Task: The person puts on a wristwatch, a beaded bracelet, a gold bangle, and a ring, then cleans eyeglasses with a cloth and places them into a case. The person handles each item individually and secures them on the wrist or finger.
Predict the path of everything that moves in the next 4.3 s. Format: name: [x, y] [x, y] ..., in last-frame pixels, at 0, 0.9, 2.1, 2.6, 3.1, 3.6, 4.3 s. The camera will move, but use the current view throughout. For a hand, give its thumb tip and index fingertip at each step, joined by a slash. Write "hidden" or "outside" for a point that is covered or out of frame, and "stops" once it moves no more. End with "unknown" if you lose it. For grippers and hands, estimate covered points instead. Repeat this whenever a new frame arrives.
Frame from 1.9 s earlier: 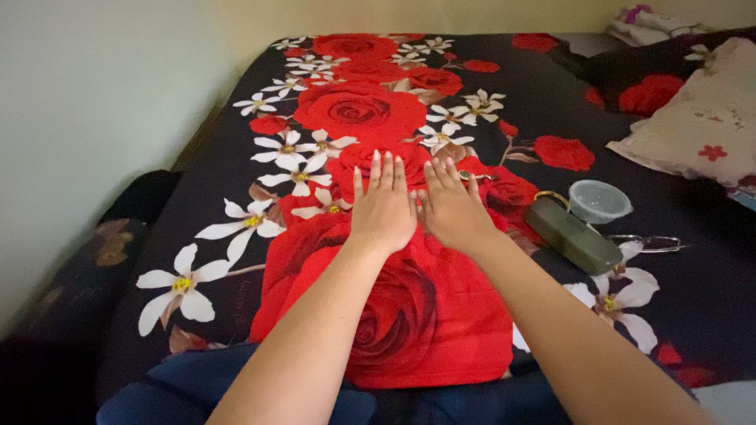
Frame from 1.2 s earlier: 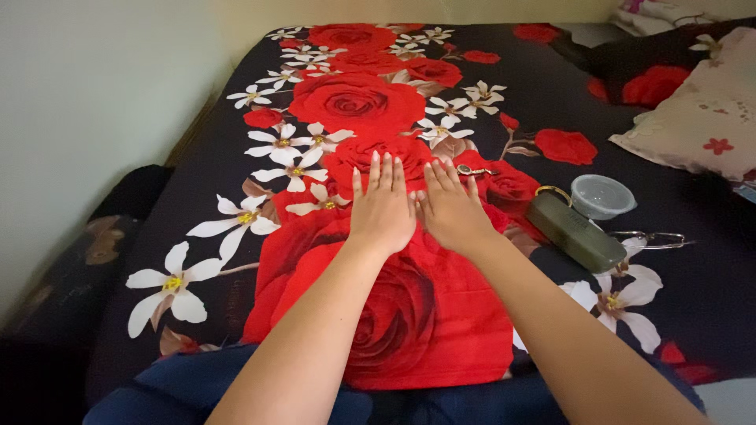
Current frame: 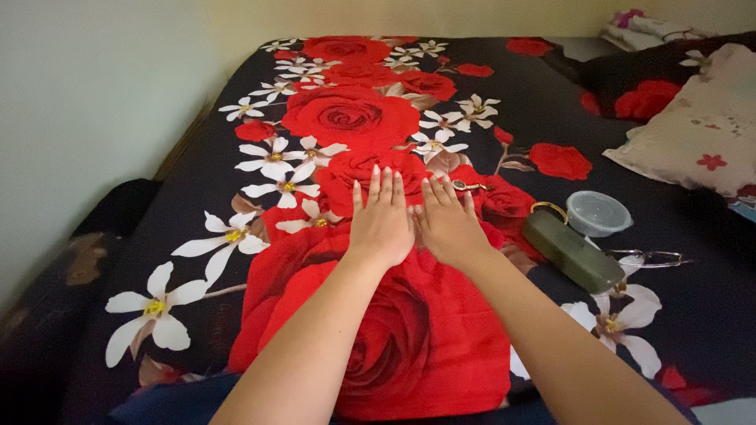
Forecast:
metal wristwatch: [459, 185] [459, 185] [456, 189] [457, 193] [443, 196] [422, 204] [408, 219]
left hand: [408, 210]/[393, 174] [429, 200]/[416, 167] [442, 194]/[444, 188] [437, 198]/[441, 197] [434, 205]/[431, 206] [417, 214]/[416, 206] [389, 219]/[399, 217]
right hand: [417, 208]/[429, 182] [430, 202]/[440, 178] [469, 200]/[466, 186] [463, 203]/[455, 195] [451, 205]/[439, 197] [434, 218]/[420, 199] [410, 236]/[408, 220]

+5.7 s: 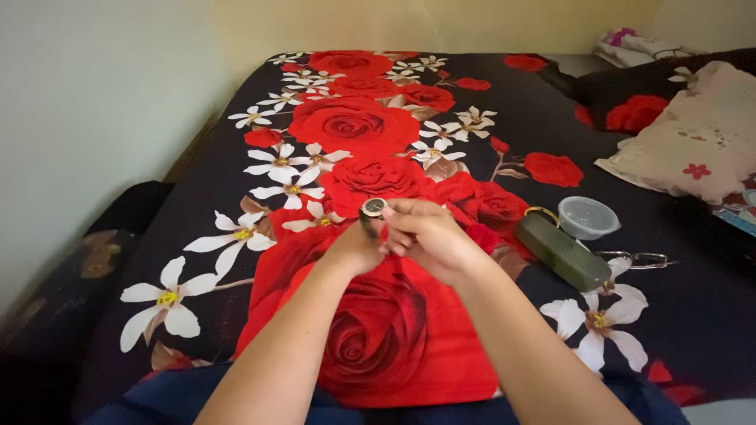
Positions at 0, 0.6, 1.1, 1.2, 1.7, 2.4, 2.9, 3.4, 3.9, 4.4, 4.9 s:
metal wristwatch: [373, 209] [342, 220] [356, 227] [357, 228] [360, 224] [364, 229] [373, 221] [380, 223] [377, 222] [372, 221] [369, 223]
left hand: [378, 248]/[386, 237] [405, 242]/[409, 235] [416, 226]/[416, 215] [417, 223]/[417, 212] [422, 222]/[420, 208] [417, 217]/[425, 200] [432, 209]/[441, 189] [452, 207]/[461, 196] [453, 202]/[461, 191] [449, 202]/[454, 185] [449, 201]/[454, 188]
right hand: [384, 208]/[384, 222] [357, 220]/[352, 229] [371, 228]/[360, 237] [372, 228]/[362, 238] [377, 227]/[358, 230] [382, 236]/[376, 225] [394, 258]/[382, 253] [397, 255]/[377, 244] [395, 254]/[382, 250] [391, 255]/[385, 253] [388, 258]/[383, 254]

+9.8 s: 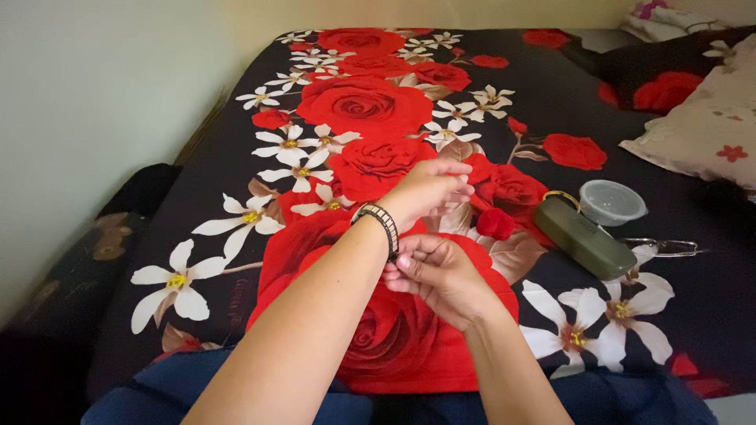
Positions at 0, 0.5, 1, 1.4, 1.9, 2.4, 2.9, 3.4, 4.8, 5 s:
metal wristwatch: [379, 216] [380, 219] [383, 223] [384, 225] [384, 223] [385, 223] [383, 224] [378, 228] [426, 254] [433, 258]
dark green eyeglass case: [585, 237] [585, 237] [585, 237] [585, 237] [585, 237] [585, 237] [585, 237] [585, 237] [548, 219] [528, 207]
left hand: [463, 180]/[470, 172] [458, 179]/[468, 171] [457, 177]/[468, 173] [458, 177]/[470, 175] [458, 176]/[469, 174] [457, 175]/[469, 173] [457, 175]/[468, 173] [448, 179]/[460, 175] [493, 231]/[497, 211] [495, 241]/[501, 220]
right hand: [403, 258]/[393, 251] [403, 259]/[396, 251] [405, 254]/[399, 254] [405, 255]/[400, 255] [409, 253]/[405, 255] [405, 251]/[401, 251] [405, 252]/[401, 253] [415, 248]/[413, 239] [546, 250]/[562, 216] [520, 234]/[540, 213]

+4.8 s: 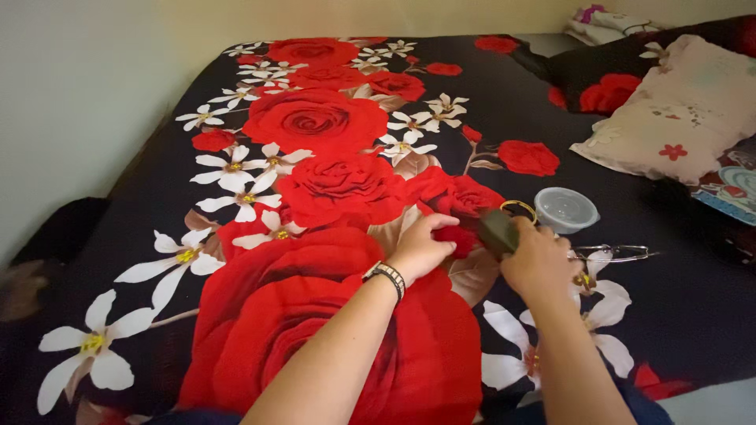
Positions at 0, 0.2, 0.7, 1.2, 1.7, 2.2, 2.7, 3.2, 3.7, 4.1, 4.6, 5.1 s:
metal wristwatch: [386, 275] [394, 279] [392, 284] [406, 280] [441, 276] [440, 273] [437, 273] [414, 258] [356, 260] [328, 270] [321, 271] [334, 283]
dark green eyeglass case: [503, 234] [482, 225] [460, 207] [480, 218] [498, 210] [510, 208] [442, 244] stops
black beaded bracelet: hidden hidden hidden hidden [511, 233] [509, 240] [509, 223] [508, 199] [457, 188] [426, 203] [415, 209] [450, 208]
left hand: [452, 247]/[455, 225] [455, 257]/[460, 234] [454, 254]/[450, 222] [474, 237]/[463, 207] [507, 262]/[495, 222] [505, 260]/[495, 221] [498, 244]/[498, 214] [503, 210]/[511, 200] [443, 181]/[455, 186] [410, 180]/[425, 194] [402, 187]/[417, 181] [427, 216]/[441, 208]
right hand: [506, 262]/[519, 227] [479, 248]/[497, 226] [471, 216]/[467, 204] [500, 212]/[493, 205] [525, 242]/[517, 230] [516, 248]/[513, 238] [521, 229]/[517, 225] [521, 192]/[514, 189] [474, 189]/[467, 187] [447, 201]/[440, 195] [440, 224]/[427, 214] [452, 206]/[441, 163]

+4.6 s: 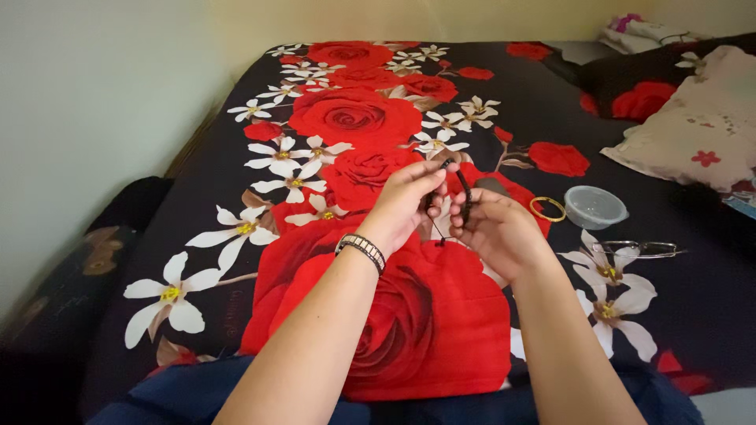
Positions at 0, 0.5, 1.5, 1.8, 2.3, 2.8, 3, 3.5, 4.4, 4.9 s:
metal wristwatch: [361, 247] [372, 259] [397, 278] [398, 277] [389, 274] [393, 263] [393, 261] [390, 255] [372, 239] [363, 237]
black beaded bracelet: [450, 194] [484, 193] [516, 196] [520, 199] [449, 202] [425, 195] [415, 194] [410, 201] [389, 214] [383, 219]
left hand: [439, 173]/[453, 169] [461, 201]/[474, 194] [491, 205]/[495, 205] [483, 205]/[491, 216] [439, 193]/[444, 160] [456, 166]/[391, 144] [466, 184]/[401, 138] [450, 183]/[396, 132] [392, 147]/[369, 126] [410, 146]/[413, 138]
right hand: [474, 208]/[461, 198] [487, 189]/[477, 152] [506, 162]/[479, 164] [501, 174]/[480, 171] [480, 196]/[456, 199] [477, 176]/[455, 161] [463, 186]/[452, 174] [457, 200]/[450, 203] [446, 238]/[443, 231] [449, 232]/[449, 217]

